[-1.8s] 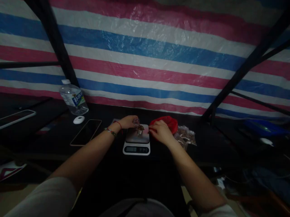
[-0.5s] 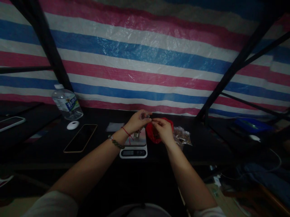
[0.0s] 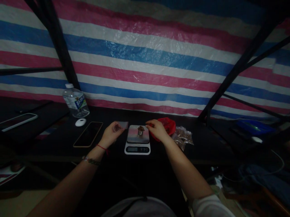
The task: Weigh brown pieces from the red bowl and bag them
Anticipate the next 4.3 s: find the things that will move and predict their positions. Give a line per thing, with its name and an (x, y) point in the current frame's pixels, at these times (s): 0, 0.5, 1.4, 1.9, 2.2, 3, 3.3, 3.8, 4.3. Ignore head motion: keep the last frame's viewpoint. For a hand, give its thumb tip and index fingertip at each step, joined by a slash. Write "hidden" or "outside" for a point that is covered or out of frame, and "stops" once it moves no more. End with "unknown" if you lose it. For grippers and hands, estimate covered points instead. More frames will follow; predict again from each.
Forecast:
small clear zip bag: (116, 128) (119, 131) (132, 125) (129, 119) (133, 118) (151, 112) (121, 124) (113, 129) (118, 132)
left hand: (125, 128)/(121, 128) (126, 133)/(122, 133) (133, 129)/(134, 127) (132, 122)/(131, 120) (142, 122)/(138, 120) (159, 116)/(155, 112) (129, 124)/(126, 121) (121, 129)/(119, 127) (125, 134)/(122, 130)
right hand: (147, 126)/(145, 124) (141, 129)/(142, 129) (159, 124)/(159, 125) (140, 137)/(139, 136) (147, 132)/(146, 132) (164, 125)/(161, 123) (143, 135)/(145, 120) (141, 130)/(143, 117) (143, 129)/(146, 117)

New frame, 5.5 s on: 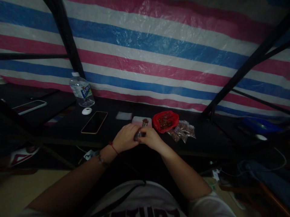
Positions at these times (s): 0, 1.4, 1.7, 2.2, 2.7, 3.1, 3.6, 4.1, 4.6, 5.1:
small metal cup: (145, 124) (148, 114) (146, 116) (139, 110) (146, 120) hidden hidden hidden hidden hidden
small clear zip bag: (138, 135) (140, 115) (138, 117) (135, 114) (129, 116) (134, 132) (145, 130) (146, 130) (147, 129) (147, 128)
left hand: (138, 139)/(141, 131) (142, 118)/(142, 114) (142, 121)/(140, 115) (140, 116)/(137, 113) (133, 114)/(133, 112) (135, 119)/(143, 128) (147, 136)/(147, 133) (148, 134)/(147, 129) (144, 124)/(141, 124) (141, 122)/(140, 124)
right hand: (137, 138)/(137, 137) (145, 117)/(149, 108) (143, 119)/(145, 113) (138, 114)/(136, 105) (146, 123)/(143, 114) (145, 125)/(144, 116) (149, 127)/(149, 124) (150, 125)/(149, 126) (151, 123)/(150, 124) (152, 122)/(152, 123)

